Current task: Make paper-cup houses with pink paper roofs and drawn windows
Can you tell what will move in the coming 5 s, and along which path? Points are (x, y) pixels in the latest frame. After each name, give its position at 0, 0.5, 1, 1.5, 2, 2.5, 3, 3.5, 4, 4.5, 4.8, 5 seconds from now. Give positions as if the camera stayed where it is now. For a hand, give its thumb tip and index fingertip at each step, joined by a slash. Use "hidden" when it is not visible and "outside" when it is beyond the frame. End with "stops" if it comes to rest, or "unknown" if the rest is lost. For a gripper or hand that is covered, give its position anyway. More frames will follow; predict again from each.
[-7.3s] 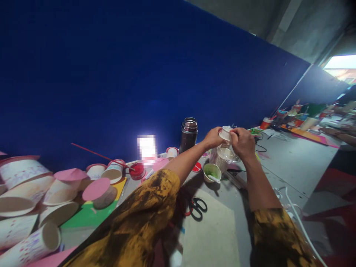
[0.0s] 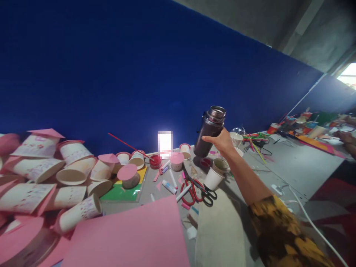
white paper cup: (214, 177) (214, 177) (214, 177) (213, 178) (165, 184) (174, 179) (162, 198) (156, 205) (144, 228) (135, 231) (137, 233) (140, 232)
black thermos flask: (209, 132) (202, 139) stops
pink paper sheet: (131, 237) (131, 237) (131, 237) (128, 262) outside (143, 261) outside outside stops
right hand: (201, 136)/(209, 128) (196, 142)/(203, 135) (203, 161)/(204, 166) (217, 182)/(217, 181) (170, 184)/(172, 187) (179, 179)/(183, 182) (167, 198)/(168, 199) (163, 203)/(166, 204) (149, 247)/(150, 245) (176, 181)/(177, 182) (180, 178)/(180, 183) (177, 184)/(176, 188)

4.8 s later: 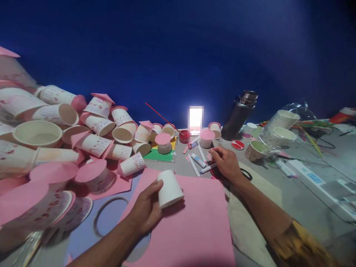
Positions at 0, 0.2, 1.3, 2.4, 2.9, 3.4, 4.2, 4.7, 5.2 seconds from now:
white marker with pink end: (209, 168) (207, 169) (207, 166) (211, 156) (201, 186) (198, 189) (198, 189) (197, 193) (200, 191)
right hand: (211, 150)/(210, 156) (208, 155)/(206, 159) (207, 150)/(205, 151) (200, 151)/(201, 159) (182, 193)/(183, 191) (180, 197)/(178, 197) (179, 196)/(178, 194) (179, 199)/(176, 198) (181, 193)/(179, 195)

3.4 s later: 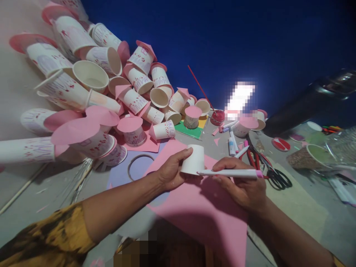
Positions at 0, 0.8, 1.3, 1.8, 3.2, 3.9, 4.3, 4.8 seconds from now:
white marker with pink end: (231, 173) (231, 174) (231, 177) (236, 176) (238, 174) (239, 175) (240, 174) (241, 177)
right hand: (214, 174)/(212, 173) (212, 173)/(212, 170) (213, 176)/(212, 174) (217, 171)/(215, 172) (218, 170)/(218, 170) (220, 170)/(219, 173) (219, 169)/(220, 172) (221, 171)/(220, 175)

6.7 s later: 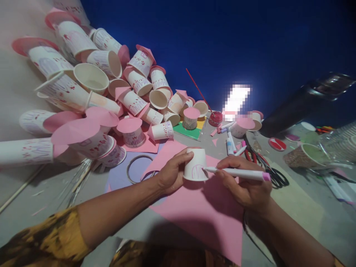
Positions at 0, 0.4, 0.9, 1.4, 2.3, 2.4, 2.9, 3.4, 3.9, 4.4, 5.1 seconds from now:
white marker with pink end: (237, 173) (237, 173) (235, 175) (232, 180) (236, 176) (239, 176) (243, 154) (238, 161) (234, 166) (235, 170) (234, 170)
right hand: (219, 171)/(218, 175) (218, 171)/(218, 175) (217, 172)/(215, 175) (216, 178)/(212, 182) (218, 175)/(217, 179) (220, 174)/(220, 178) (229, 152)/(229, 152) (224, 160)/(223, 159) (218, 165)/(218, 163) (220, 167)/(217, 167) (218, 167)/(215, 168)

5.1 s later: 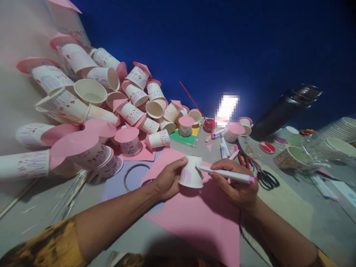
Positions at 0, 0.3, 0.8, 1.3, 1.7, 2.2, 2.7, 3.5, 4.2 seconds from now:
white marker with pink end: (226, 174) (226, 171) (228, 169) (228, 171) (227, 176) (227, 176) (228, 176) (229, 173) (238, 163)
right hand: (212, 172)/(209, 172) (212, 170)/(211, 170) (215, 167)/(213, 166) (214, 168)/(213, 169) (213, 174)/(211, 176) (213, 172)/(210, 175) (214, 172)/(210, 173) (215, 170)/(212, 171) (223, 162)/(221, 157)

